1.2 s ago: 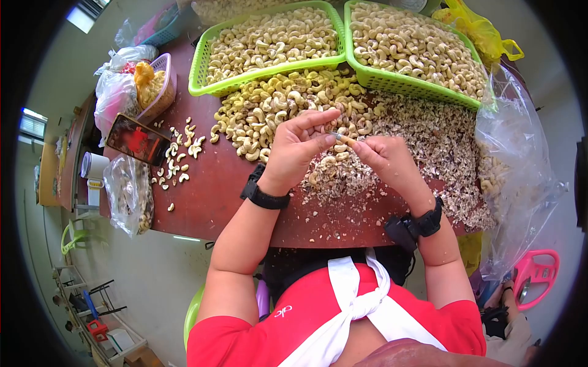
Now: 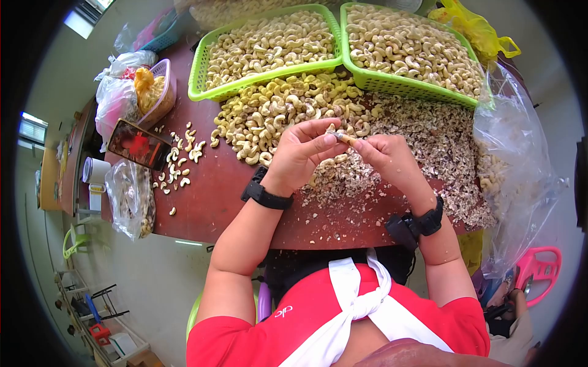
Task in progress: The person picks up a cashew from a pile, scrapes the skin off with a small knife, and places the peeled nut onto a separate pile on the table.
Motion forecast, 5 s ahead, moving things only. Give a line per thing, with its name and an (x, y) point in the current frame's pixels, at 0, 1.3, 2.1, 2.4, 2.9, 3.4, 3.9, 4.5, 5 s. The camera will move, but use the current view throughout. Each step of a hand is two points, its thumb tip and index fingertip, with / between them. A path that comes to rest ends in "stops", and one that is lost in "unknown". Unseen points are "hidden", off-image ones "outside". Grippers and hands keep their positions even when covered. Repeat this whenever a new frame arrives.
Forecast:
cashew nut: (332, 131) (331, 125) (329, 125) (325, 124) (327, 127) (325, 129) (325, 132) (320, 127) (325, 133)
left hand: (332, 137)/(337, 122) (326, 130)/(329, 119) (326, 131)/(327, 123) (322, 129)/(320, 120) (325, 131)/(325, 110) (326, 139)/(326, 120) (325, 142)/(325, 125) (318, 129)/(321, 124) (317, 124)/(327, 122)

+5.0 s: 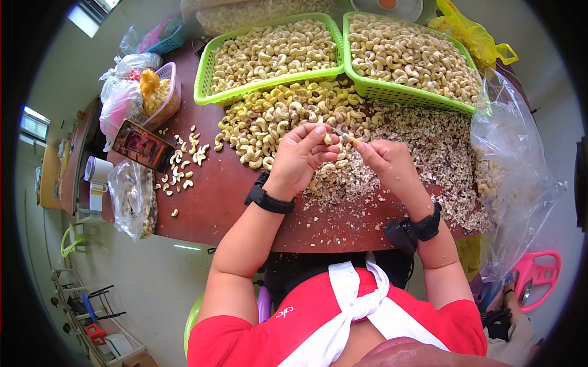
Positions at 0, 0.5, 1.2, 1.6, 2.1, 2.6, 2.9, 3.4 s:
left hand: (319, 130)/(329, 128) (325, 135)/(333, 124) (326, 136)/(331, 122) (328, 141)/(331, 126) stops
right hand: (360, 146)/(374, 164) (357, 149)/(369, 165) (357, 147)/(368, 164) (358, 145)/(371, 163) (355, 148)/(368, 164) (354, 149)/(363, 162) stops

